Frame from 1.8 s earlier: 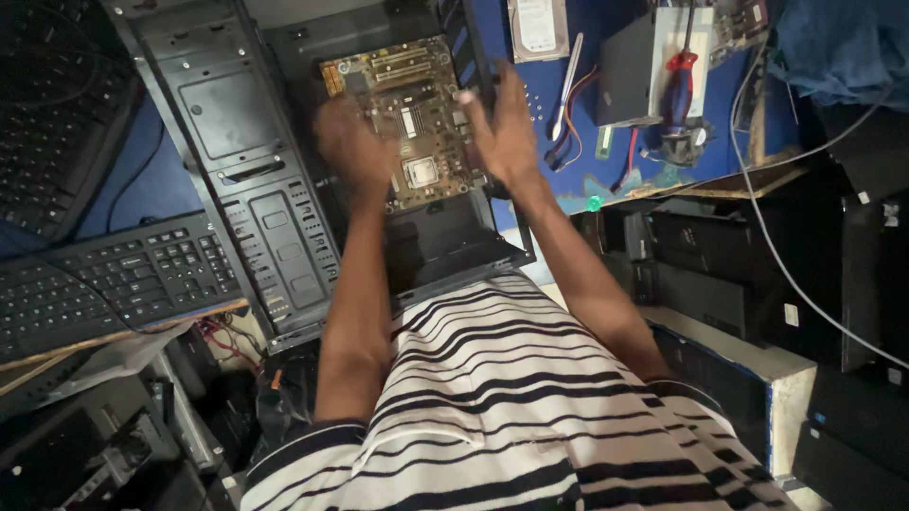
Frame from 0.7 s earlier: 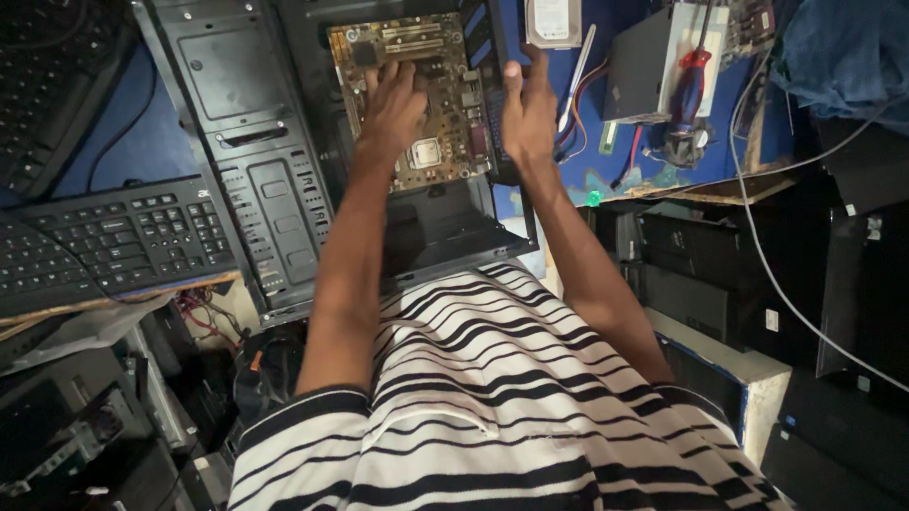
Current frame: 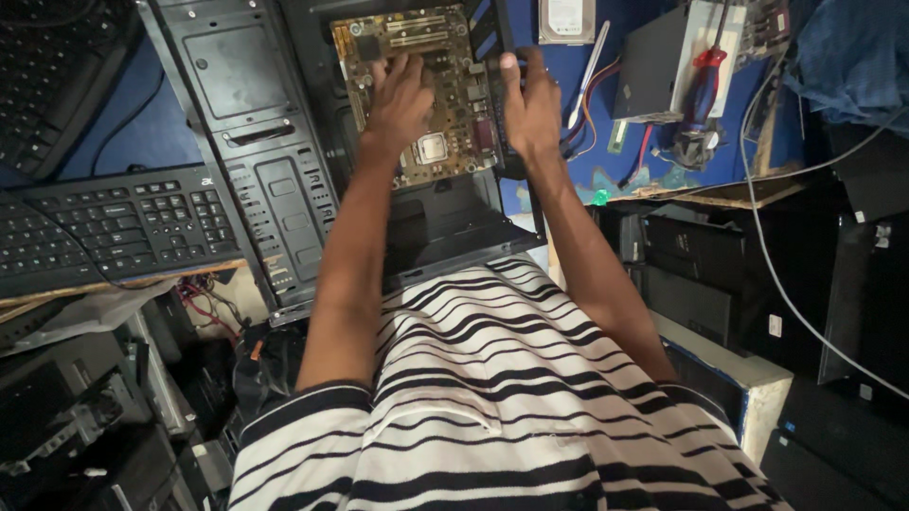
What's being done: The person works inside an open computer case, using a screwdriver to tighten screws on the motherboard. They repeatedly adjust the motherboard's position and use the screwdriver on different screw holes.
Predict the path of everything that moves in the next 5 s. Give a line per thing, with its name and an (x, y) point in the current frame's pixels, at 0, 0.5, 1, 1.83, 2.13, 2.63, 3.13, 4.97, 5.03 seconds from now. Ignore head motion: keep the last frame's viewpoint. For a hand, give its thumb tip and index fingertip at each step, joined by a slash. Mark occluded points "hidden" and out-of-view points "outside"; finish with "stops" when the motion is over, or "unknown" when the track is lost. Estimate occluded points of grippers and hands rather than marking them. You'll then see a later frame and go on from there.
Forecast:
brown motherboard: (413, 98) (415, 100) (413, 100) (416, 105) (412, 103) (416, 96) (414, 85) (402, 78) (402, 78)
red and blue screwdriver: (707, 74) (707, 74) (707, 74) (707, 74) (707, 74) (707, 65) (693, 63) (469, 11) (464, 4)
left hand: (428, 110)/(426, 90) (430, 117)/(424, 83) (436, 111)/(423, 69) outside (416, 16)/(397, 29) (411, 50)/(394, 16) (403, 42)/(393, 15) (477, 39)/(472, 10) (474, 39)/(470, 9)
right hand: (507, 56)/(516, 54) (508, 55)/(511, 57) (510, 57)/(513, 62) (506, 63)/(512, 63) (540, 80)/(540, 71) (682, 109)/(722, 84) (675, 92)/(703, 89) unknown

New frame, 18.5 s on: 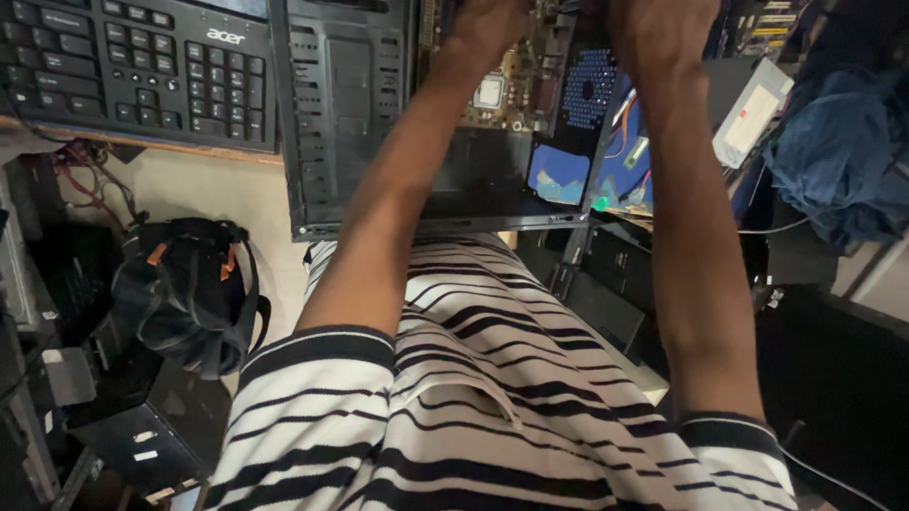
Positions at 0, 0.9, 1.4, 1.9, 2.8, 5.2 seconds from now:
red and blue screwdriver: hidden (571, 7) (566, 11) (575, 9) (771, 48) (651, 65)
white and blue toothbrush: hidden hidden hidden hidden (642, 83) (623, 36)
left hand: (503, 17)/(514, 12) (498, 24)/(503, 17) (488, 10)/outside (486, 7)/(489, 8) (485, 28)/(488, 22) outside
right hand: outside/(642, 5) (609, 5)/outside (590, 9)/outside (597, 22)/(608, 1) (765, 91)/(785, 85) outside

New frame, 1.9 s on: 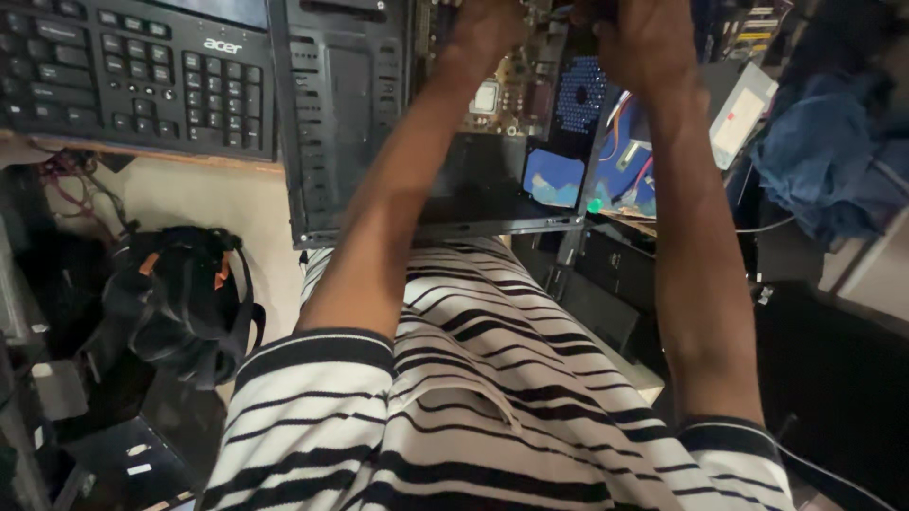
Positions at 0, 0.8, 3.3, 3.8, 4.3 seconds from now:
red and blue screwdriver: (575, 11) (772, 50) (656, 64) stops
white and blue toothbrush: hidden (641, 85) (622, 38) (638, 32) (638, 32)
left hand: (486, 9)/(489, 9) (485, 29)/(488, 23) outside (469, 21)/outside (474, 4)/outside
right hand: (597, 24)/(608, 4) (765, 94)/(785, 88) outside unknown

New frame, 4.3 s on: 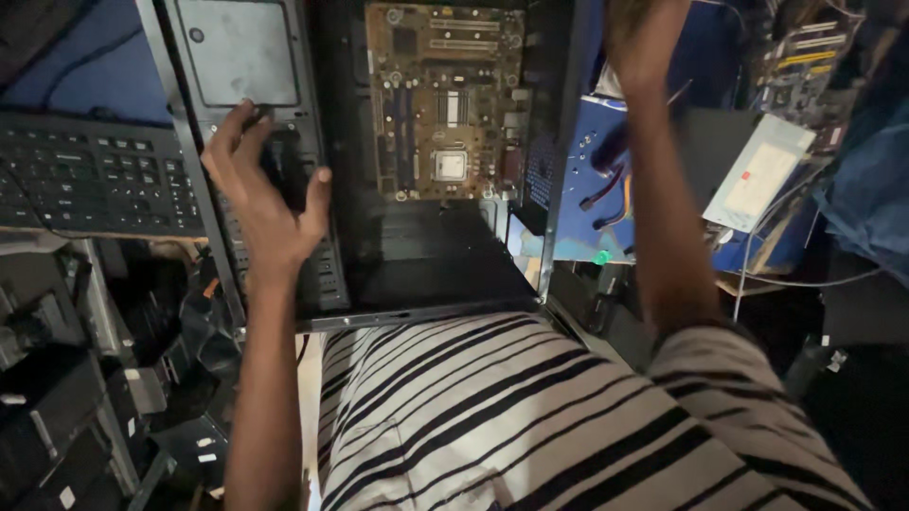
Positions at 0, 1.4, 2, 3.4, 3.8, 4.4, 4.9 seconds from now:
left hand: (327, 164)/(267, 120) (339, 157)/(286, 114) (337, 155)/(296, 124) (332, 154)/(306, 129) (428, 137)/(433, 95) (439, 121)/(446, 103) (435, 122)/(445, 104)
right hand: (616, 28)/(610, 22) (558, 145)/(598, 128) (567, 127)/(583, 102) (564, 160)/(567, 143) (529, 171)/(563, 138) (497, 175)/(558, 134) (494, 174)/(557, 130)

